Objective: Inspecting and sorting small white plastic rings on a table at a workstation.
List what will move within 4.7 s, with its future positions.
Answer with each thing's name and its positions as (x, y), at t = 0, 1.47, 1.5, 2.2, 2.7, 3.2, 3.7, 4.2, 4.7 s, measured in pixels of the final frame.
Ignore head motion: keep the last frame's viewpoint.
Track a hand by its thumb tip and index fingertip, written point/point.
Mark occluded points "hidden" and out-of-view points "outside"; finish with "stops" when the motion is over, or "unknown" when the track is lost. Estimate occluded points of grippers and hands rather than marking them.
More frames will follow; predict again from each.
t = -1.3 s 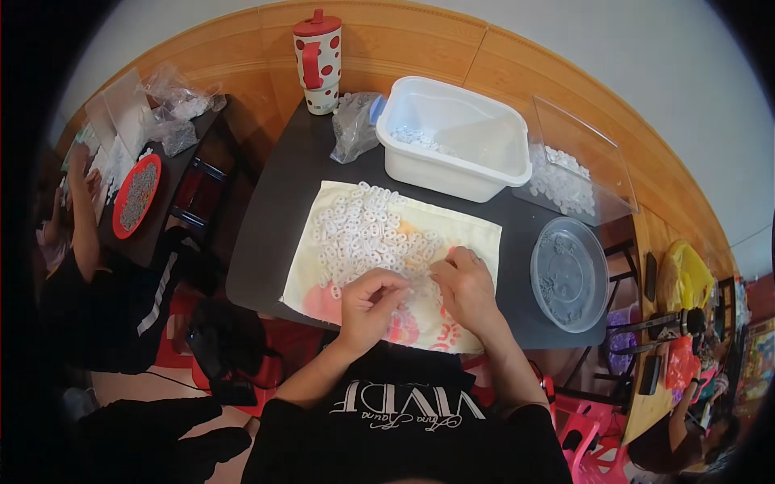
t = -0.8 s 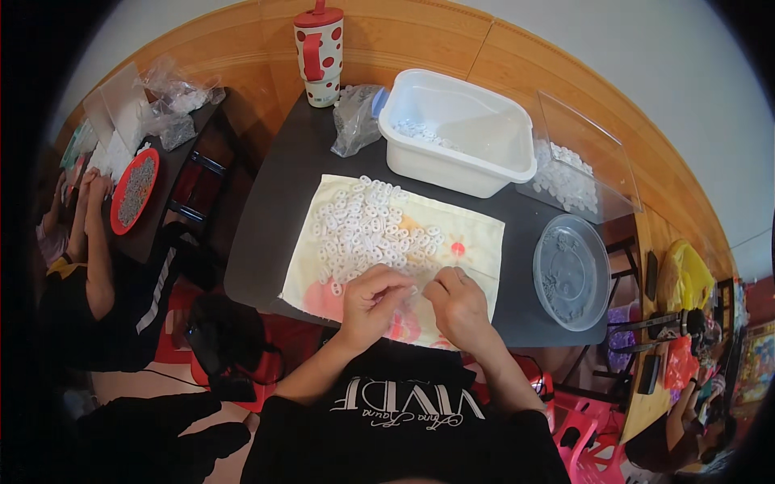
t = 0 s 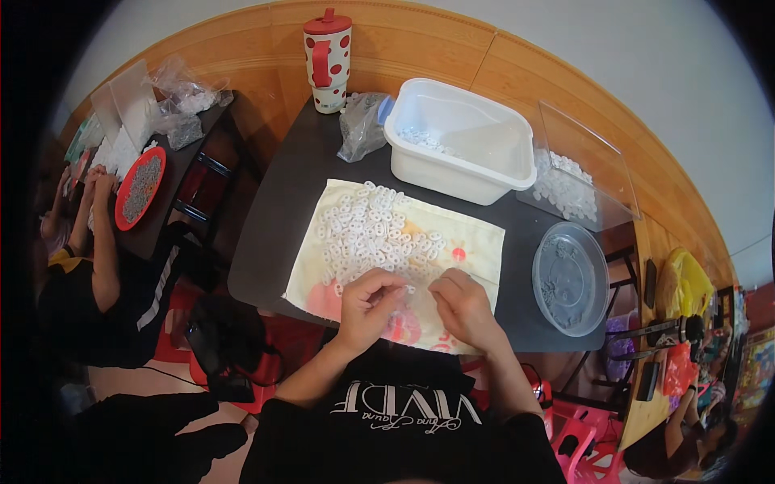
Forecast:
small white plastic ring: hidden hidden hidden hidden hidden (435, 270) (451, 279) (452, 284) (442, 287)
small white plastic ring: (409, 289) (430, 296) (430, 296) (432, 294) (427, 298) (419, 294) (429, 298) stops
left hand: (399, 293)/(404, 283) (420, 306)/(427, 293) (421, 307)/(428, 293) (421, 307)/(426, 294) (422, 306)/(424, 296) (411, 297)/(416, 280) (421, 301)/(426, 284) (422, 303)/(428, 284) (425, 307)/(432, 287)
right hand: (443, 298)/(437, 292) (436, 304)/(437, 300) (435, 304)/(437, 300) (449, 293)/(444, 284) (437, 299)/(435, 293) (438, 276)/(437, 269) (452, 287)/(447, 269) (454, 294)/(446, 278) (448, 292)/(439, 280)

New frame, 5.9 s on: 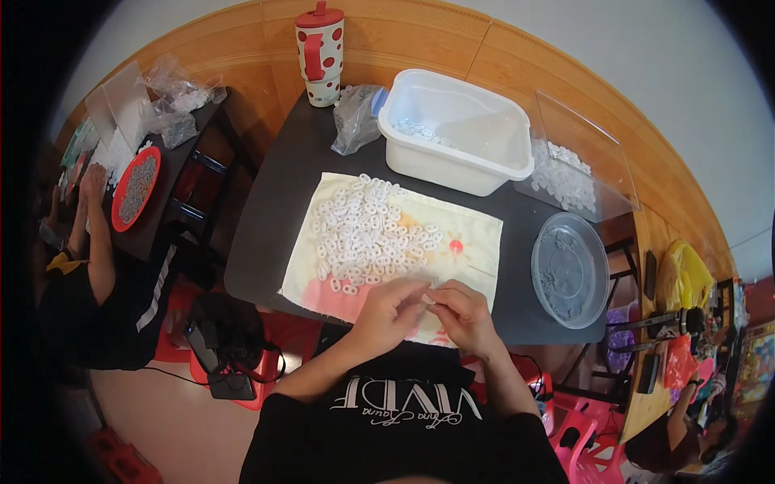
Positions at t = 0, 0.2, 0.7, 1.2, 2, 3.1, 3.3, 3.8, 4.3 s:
small white plastic ring: (426, 296) (423, 298) hidden hidden hidden (587, 146) hidden hidden hidden
small white plastic ring: (425, 300) hidden hidden hidden hidden (587, 146) hidden hidden hidden
left hand: (419, 306)/(426, 287) (413, 306)/(428, 284) (407, 308)/(433, 282) (412, 319)/(437, 283) (424, 329)/(446, 294) (418, 319)/(431, 300) (379, 293)/(390, 281) (326, 177)/(329, 169) (316, 169)/(319, 166)
right hand: (433, 308)/(429, 293) (433, 310)/(424, 301) (439, 323)/(424, 304) (441, 327)/(424, 307) (438, 340)/(432, 325) (614, 157)/(615, 153) (507, 241)/(499, 230) (491, 230)/(490, 220) (492, 217)/(492, 211)

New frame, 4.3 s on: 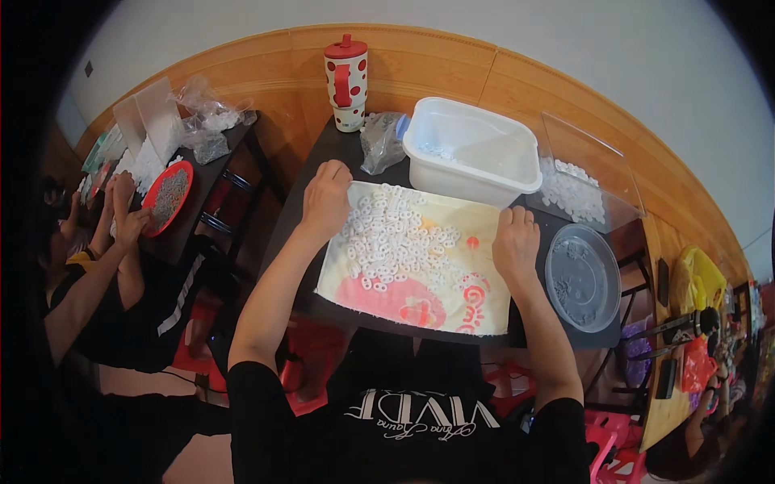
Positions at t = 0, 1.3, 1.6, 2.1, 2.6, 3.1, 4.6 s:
left hand: (345, 185)/(347, 183) (401, 275)/(408, 266) (397, 291)/(403, 281) (416, 291)/(421, 282) (436, 293)/(443, 282) (438, 292)/(445, 282) (434, 299)/(442, 287)
right hand: (506, 228)/(506, 222) (478, 297)/(478, 290) (464, 279)/(464, 272) (453, 273)/(459, 272) (449, 295)/(448, 288) (569, 275)/(568, 267) (574, 271)/(571, 266)

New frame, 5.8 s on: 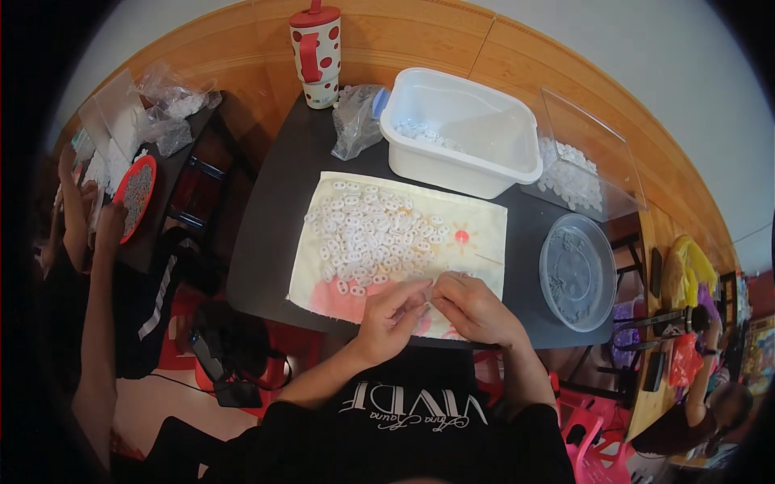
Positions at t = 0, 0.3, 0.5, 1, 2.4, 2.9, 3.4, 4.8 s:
small white plastic ring: (427, 302) (427, 303) (427, 305) (426, 302) (417, 296) (419, 294) (423, 297) (417, 290)
left hand: (421, 309)/(430, 283) (419, 309)/(427, 281) (419, 309)/(427, 282) (419, 309)/(427, 283) (412, 300)/(415, 292) (415, 300)/(420, 284) (415, 304)/(425, 287) (412, 303)/(414, 278)
right hand: (438, 303)/(441, 300) (437, 305)/(440, 302) (445, 299)/(443, 290) (436, 299)/(433, 293) (454, 256)/(451, 248) (463, 259)/(459, 250) (485, 271)/(481, 263) (427, 293)/(424, 288)

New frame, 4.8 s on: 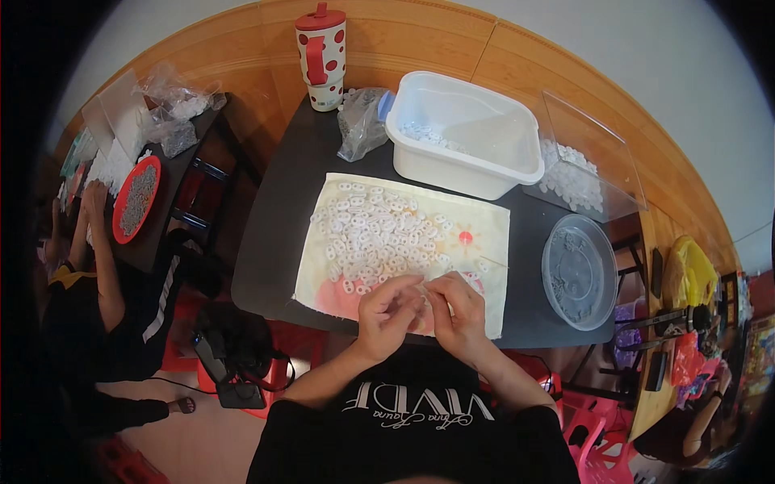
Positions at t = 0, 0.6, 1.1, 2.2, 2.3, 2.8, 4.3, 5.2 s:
small white plastic ring: hidden hidden hidden hidden (448, 301) (440, 285) (473, 302) (432, 296)
right hand: (431, 293)/(428, 288) (511, 271)/(508, 265) (490, 273)/(490, 265) (462, 305)/(459, 295) (455, 306)/(453, 297) (446, 288)/(442, 280) (483, 304)/(479, 299) (439, 300)/(435, 293)

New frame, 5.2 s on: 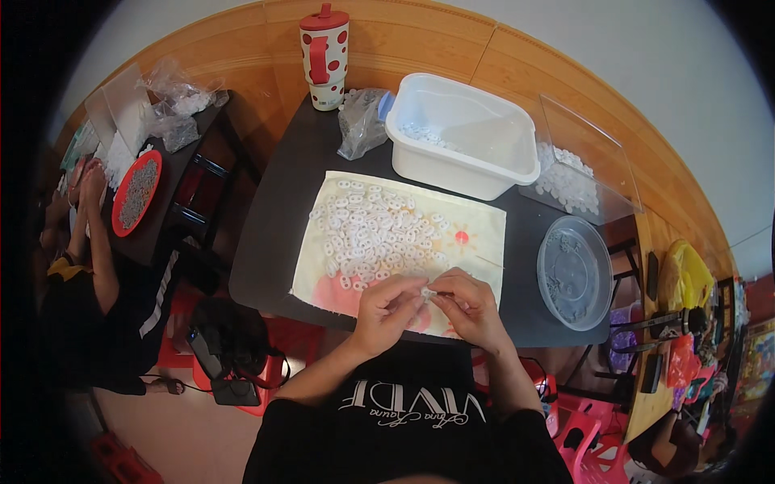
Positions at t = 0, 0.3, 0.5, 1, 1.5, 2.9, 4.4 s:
left hand: (417, 301)/(425, 282) (421, 303)/(430, 284) (423, 304)/(430, 289) (423, 308)/(431, 297) (418, 312)/(429, 302) (424, 315)/(433, 296) (426, 296)/(431, 286)
right hand: (435, 297)/(432, 289) (439, 301)/(436, 292) (444, 301)/(440, 295) (443, 307)/(440, 302) (444, 313)/(444, 312) (453, 262)/(449, 255) (556, 270)/(554, 270)

